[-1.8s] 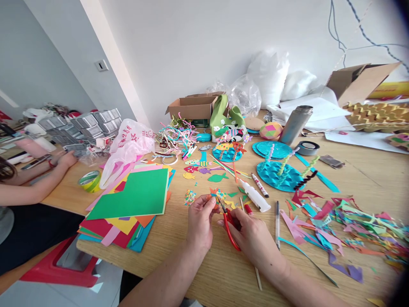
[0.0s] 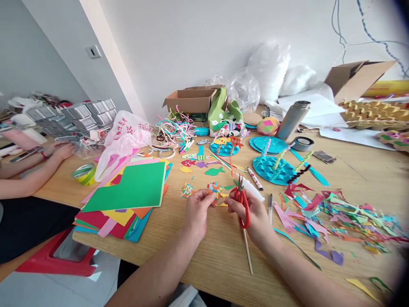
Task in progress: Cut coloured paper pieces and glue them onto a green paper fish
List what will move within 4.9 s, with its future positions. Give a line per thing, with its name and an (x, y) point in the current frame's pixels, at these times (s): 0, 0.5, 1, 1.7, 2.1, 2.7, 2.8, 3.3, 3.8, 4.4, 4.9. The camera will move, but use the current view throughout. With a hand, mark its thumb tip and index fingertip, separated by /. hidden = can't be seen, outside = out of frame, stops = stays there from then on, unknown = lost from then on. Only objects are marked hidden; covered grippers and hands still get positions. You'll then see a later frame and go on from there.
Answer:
red-handled scissors: (242, 200) (239, 201) (238, 202) (239, 205) (244, 203) (273, 267) (274, 276) (267, 294) (267, 287) stops
green paper fish with coloured patches: (215, 197) (224, 201) (222, 203) (222, 203) (217, 202) (211, 211) (212, 214) (205, 228) stops
white glue bottle: (253, 190) (253, 190) (253, 190) (253, 190) (253, 190) (253, 190) (253, 190) (253, 190) (249, 189) (257, 184) (260, 184)
left hand: (219, 194)/(218, 195) (227, 202)/(226, 205) (221, 199)/(224, 202) (228, 205)/(226, 205) (218, 204)/(216, 203) (218, 216)/(211, 214) (217, 222)/(210, 219) (204, 228)/(201, 227) (202, 234)/(206, 229) (201, 233)/(204, 227) (204, 235)/(208, 229)
right hand: (228, 198)/(230, 197) (225, 202)/(231, 200) (225, 202)/(231, 200) (225, 201)/(231, 200) (228, 194)/(235, 195) (279, 242)/(286, 247) (283, 253)/(290, 260) (284, 262)/(305, 272) (246, 194)/(254, 180) (257, 190)/(264, 178) (269, 186)/(265, 184)

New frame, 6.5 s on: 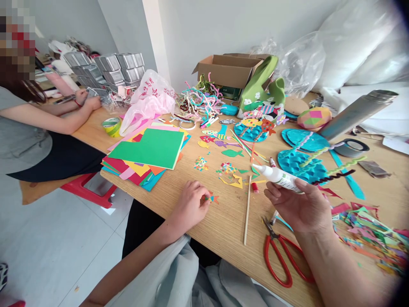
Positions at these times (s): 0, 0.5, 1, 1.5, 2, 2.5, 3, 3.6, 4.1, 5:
white glue bottle: (281, 177) (279, 179) (274, 181) (256, 169) (242, 179) (241, 179) (239, 181) (239, 185) (230, 192) (223, 192)
right hand: (295, 181)/(288, 182) (291, 181)/(282, 180) (286, 182)/(275, 179) (269, 169)/(265, 171) (256, 178)/(251, 179) (253, 179)/(250, 181) (250, 179)/(245, 180) (242, 183)/(240, 181) (225, 191)/(230, 188) (219, 192)/(226, 190)

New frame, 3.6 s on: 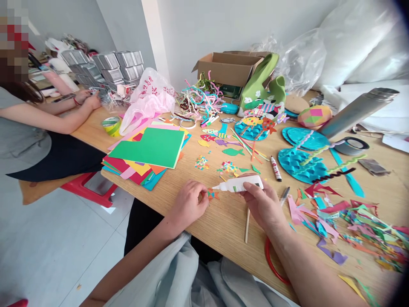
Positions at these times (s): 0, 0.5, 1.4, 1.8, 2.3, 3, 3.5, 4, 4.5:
green paper fish with coloured patches: (212, 194) (206, 192) stops
white glue bottle: (241, 184) (227, 191) (217, 191) (218, 192) stops
right hand: (243, 182)/(241, 179) (226, 190)/(232, 187) (221, 191)/(227, 189) (221, 191)/(228, 189) (222, 191)/(228, 189) (222, 191)/(228, 189) (222, 191)/(229, 189) (227, 191)/(230, 186) (224, 194)/(227, 189)

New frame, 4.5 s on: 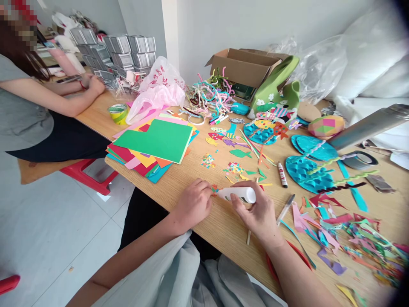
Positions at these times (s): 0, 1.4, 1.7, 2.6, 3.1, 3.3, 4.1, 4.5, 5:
green paper fish with coloured patches: (213, 191) (218, 195) (218, 195) (218, 195) (218, 195) (218, 194) (217, 191) (218, 191) (220, 180)
white glue bottle: (238, 194) (277, 178) (292, 185) stops
small yellow paper piece: hidden hidden (206, 187) (221, 189) (219, 191) (220, 191) (233, 185) (235, 184) (230, 183)
left hand: (207, 196)/(215, 197) (205, 188)/(212, 188) (206, 184)/(210, 180) (218, 189)/(218, 191) (218, 188)/(217, 192) (218, 192)/(217, 195) (215, 188)/(213, 184) (215, 185)/(214, 185) (218, 174)/(214, 171)
right hand: (231, 195)/(235, 190) (277, 182)/(283, 180) (257, 189)/(258, 186) (222, 191)/(220, 196) (223, 191)/(219, 195) (220, 193)/(220, 198) (235, 181)/(235, 188) (236, 180)/(235, 188) (233, 181)/(231, 185)

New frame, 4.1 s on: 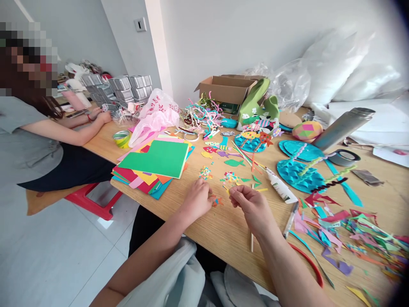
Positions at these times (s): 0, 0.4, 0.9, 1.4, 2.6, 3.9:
green paper fish with coloured patches: (215, 201) (216, 201) (215, 189) (220, 189) (219, 188) (221, 191)
left hand: (214, 198)/(212, 195) (214, 196)/(213, 196) (214, 185)/(210, 182) (220, 189)/(219, 182) (221, 190)/(218, 185) (223, 190)/(222, 192)

